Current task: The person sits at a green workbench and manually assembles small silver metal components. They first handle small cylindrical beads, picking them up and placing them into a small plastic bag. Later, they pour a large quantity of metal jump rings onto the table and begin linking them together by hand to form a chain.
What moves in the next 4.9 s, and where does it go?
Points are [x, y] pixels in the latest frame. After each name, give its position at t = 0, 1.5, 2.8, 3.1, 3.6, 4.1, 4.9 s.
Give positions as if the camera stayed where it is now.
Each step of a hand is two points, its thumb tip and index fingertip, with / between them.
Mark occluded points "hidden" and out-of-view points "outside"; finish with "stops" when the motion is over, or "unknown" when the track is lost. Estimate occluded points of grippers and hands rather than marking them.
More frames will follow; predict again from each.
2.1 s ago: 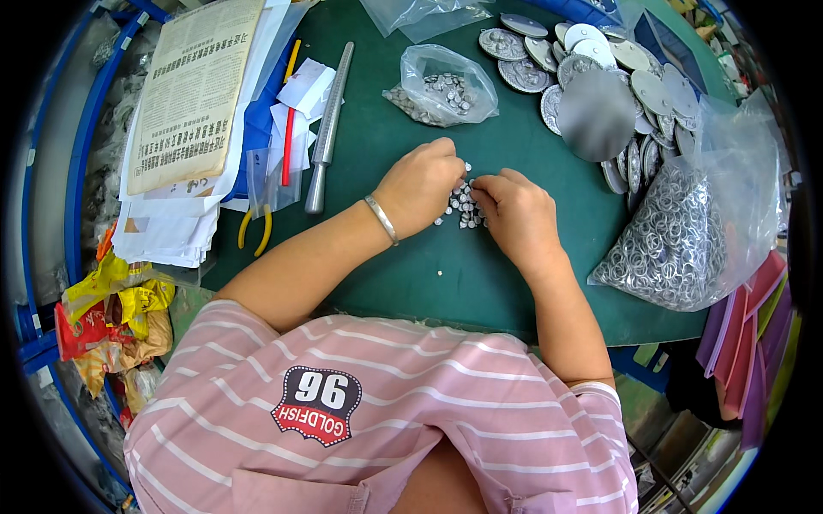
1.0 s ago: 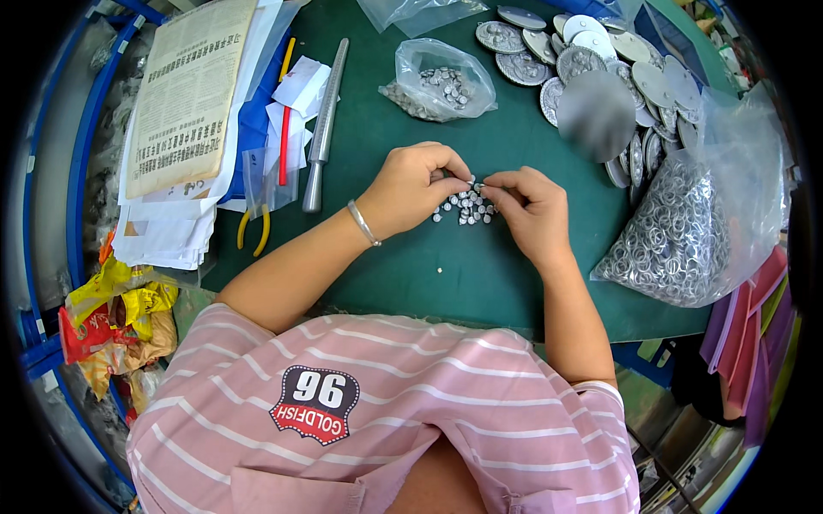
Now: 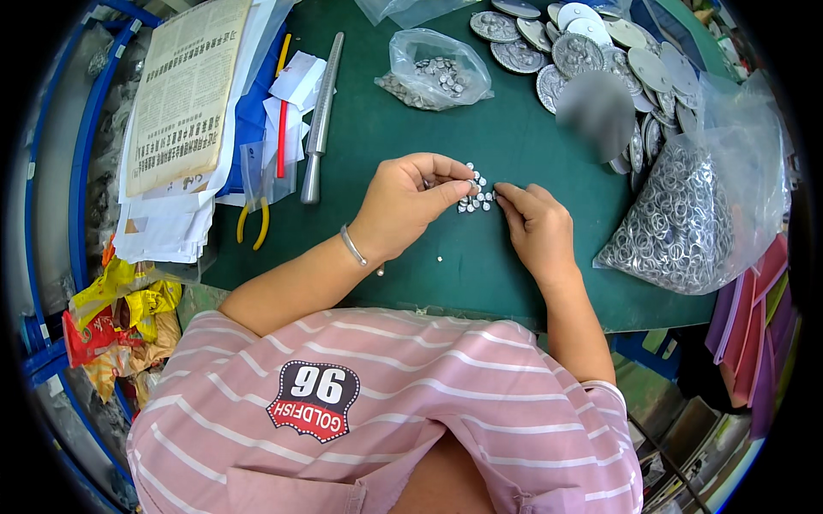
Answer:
handful of small silver beads: [428, 184] hidden [413, 169] hidden hidden hidden [415, 97]
left hand: [467, 188]/[471, 177] [466, 172]/[467, 167] [430, 156]/[436, 151] [457, 186]/[456, 177] [454, 192]/[459, 183] [443, 176]/[448, 176] [410, 61]/[435, 62]
right hand: [507, 199]/[502, 190] [506, 193]/[509, 192] [504, 186]/[500, 184] [481, 190]/[482, 183] [492, 211]/[491, 202] [499, 202]/[499, 193] [554, 84]/[545, 110]

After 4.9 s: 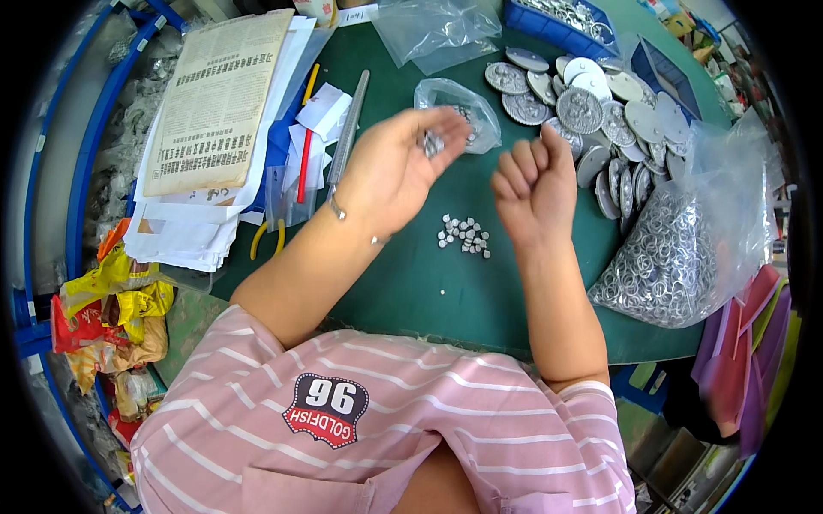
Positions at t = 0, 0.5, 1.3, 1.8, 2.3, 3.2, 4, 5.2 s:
left hand: [431, 110]/[452, 111] [452, 157]/[458, 149] [463, 240]/[465, 237] [447, 213]/[448, 208] [450, 226]/[451, 219] [446, 214]/[457, 209] [454, 222]/[455, 212] [452, 215]/[453, 207]
right hand: [554, 138]/[544, 162] [497, 159]/[489, 157] [493, 244]/[507, 235] [519, 226]/[516, 219] [487, 238]/[483, 230] [511, 236]/[508, 229] [480, 240]/[480, 234] [503, 230]/[506, 230]

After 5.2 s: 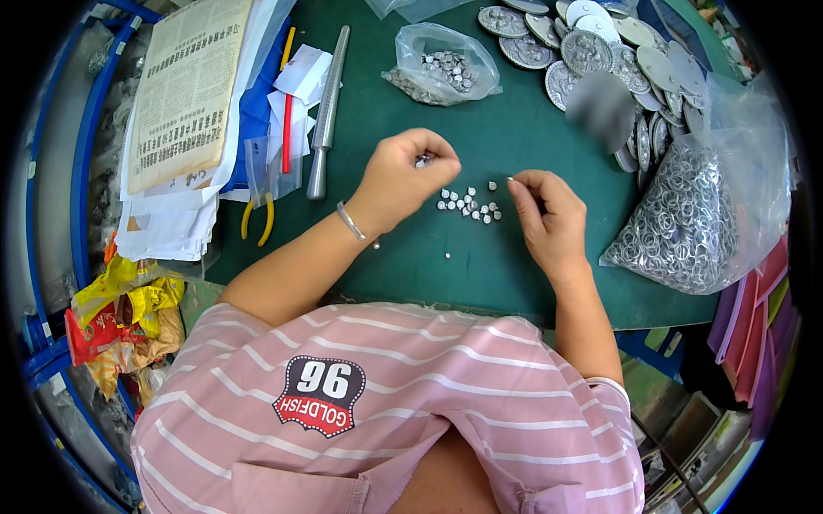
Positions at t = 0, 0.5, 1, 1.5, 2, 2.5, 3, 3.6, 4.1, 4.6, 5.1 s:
handful of small silver beads: [423, 159] [434, 169] [445, 179] hidden hidden hidden hidden [450, 197] [440, 197] [430, 198] [412, 190]
left hand: [454, 171]/[455, 163] [468, 196]/[466, 189] [473, 196]/[469, 190] [472, 207]/[473, 200] [479, 212]/[482, 207] [471, 192]/[476, 194] [486, 216]/[490, 210] [479, 217]/[478, 207] [466, 206]/[471, 199] [460, 190]/[458, 193] [461, 216]/[465, 207]
right hand: [513, 186]/[517, 186] [504, 191]/[501, 181] [516, 205]/[513, 202] [501, 215]/[503, 209] [504, 219]/[505, 210] [536, 212]/[533, 212] [515, 224]/[517, 218] [557, 225]/[556, 221] [501, 223]/[499, 217] [498, 220]/[497, 218] [487, 223]/[491, 217]

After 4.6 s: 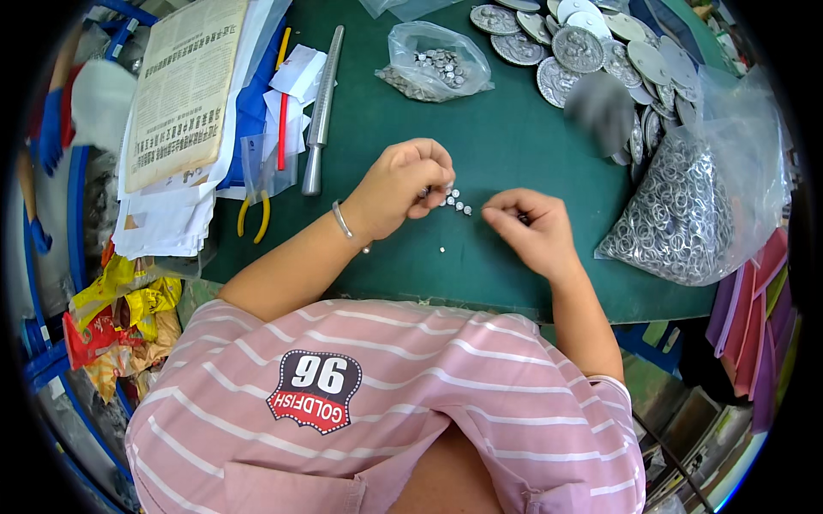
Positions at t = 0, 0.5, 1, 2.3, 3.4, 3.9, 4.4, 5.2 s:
handful of small silver beads: [424, 193] [407, 185] [387, 177] hidden hidden hidden hidden hidden
left hand: [454, 185]/[452, 188] [455, 211]/[459, 203] [411, 164]/[411, 155] [430, 206]/[432, 195] [449, 209]/[448, 199] [445, 181]/[434, 174] [422, 153]/[419, 163] [417, 162]/[423, 167]
right hand: [492, 215]/[491, 212] [482, 218]/[485, 211] [496, 189]/[489, 192] [466, 196]/[458, 188] [520, 180]/[511, 184] [457, 160]/[453, 173] [420, 167]/[422, 150] [438, 172]/[436, 159]

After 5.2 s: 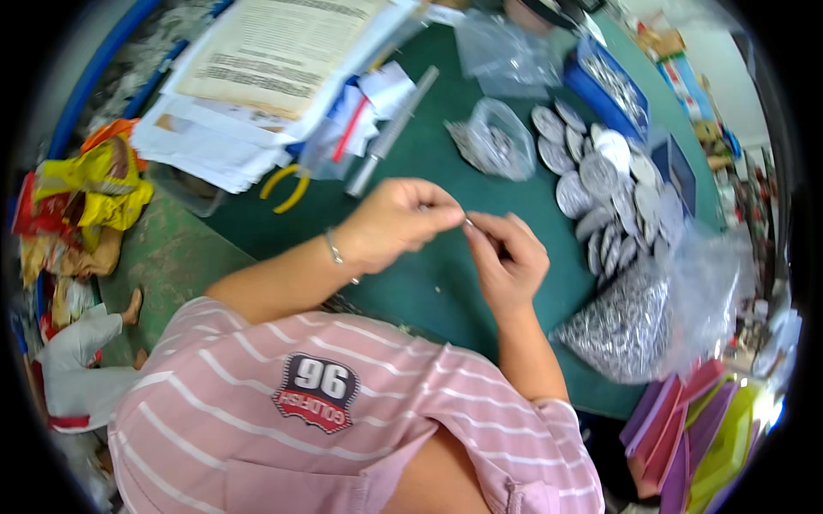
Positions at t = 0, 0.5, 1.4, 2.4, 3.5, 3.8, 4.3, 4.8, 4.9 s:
small clear plastic bag of silver beads: [494, 141] [494, 141] [494, 141] [483, 154] [473, 67] stops
large clear plastic bag of metal rings: [646, 311] [646, 311] [646, 311] [646, 311] [635, 312] [639, 315] [608, 328] [552, 319] [505, 306]
left hand: [460, 214]/[459, 218] [457, 214]/[454, 215] [464, 224]/[464, 216] [492, 135]/[480, 134] [544, 187]/[553, 158] [553, 297]/[573, 261] [515, 355]/[571, 283] [423, 325]/[461, 242] [398, 318]/[438, 220]
right hand: [469, 228]/[474, 218] [462, 228]/[470, 216] [474, 228]/[483, 217] [507, 152]/[503, 156] [697, 302]/[704, 295] [712, 335]/[706, 320] [688, 376]/[695, 376] [716, 353]/[667, 361] [716, 314]/[670, 326]

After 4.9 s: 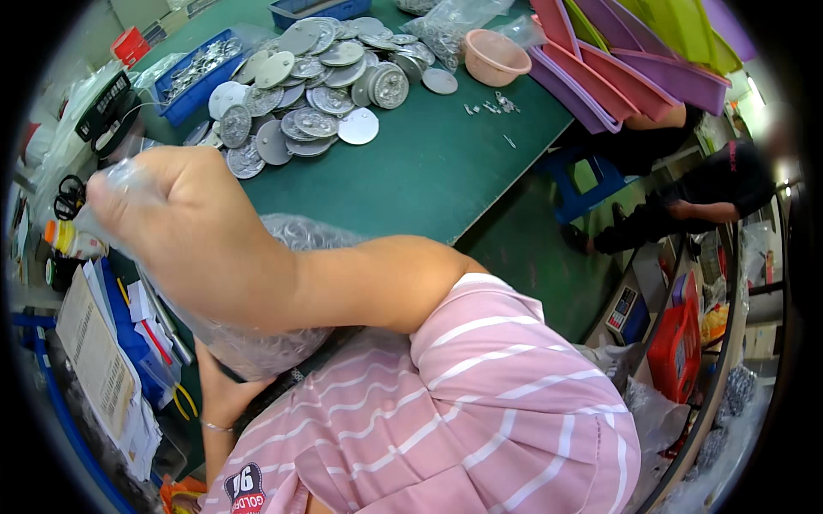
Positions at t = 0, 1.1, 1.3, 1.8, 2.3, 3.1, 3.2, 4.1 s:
large clear plastic bag of metal rings: [264, 296] [240, 268] [249, 249] [255, 248] [238, 293] [91, 234] [94, 229] [195, 190]
left hand: [276, 376]/[211, 312] [204, 309]/[174, 295] [257, 377]/[233, 361] [262, 381]/[267, 398] [188, 427]/[206, 436] unknown
right hand: [98, 193]/[127, 249] [235, 255]/[228, 201] [343, 294]/[315, 221] [380, 253]/[393, 253] [382, 221]/[411, 249] outside outside [312, 85]/[285, 89]

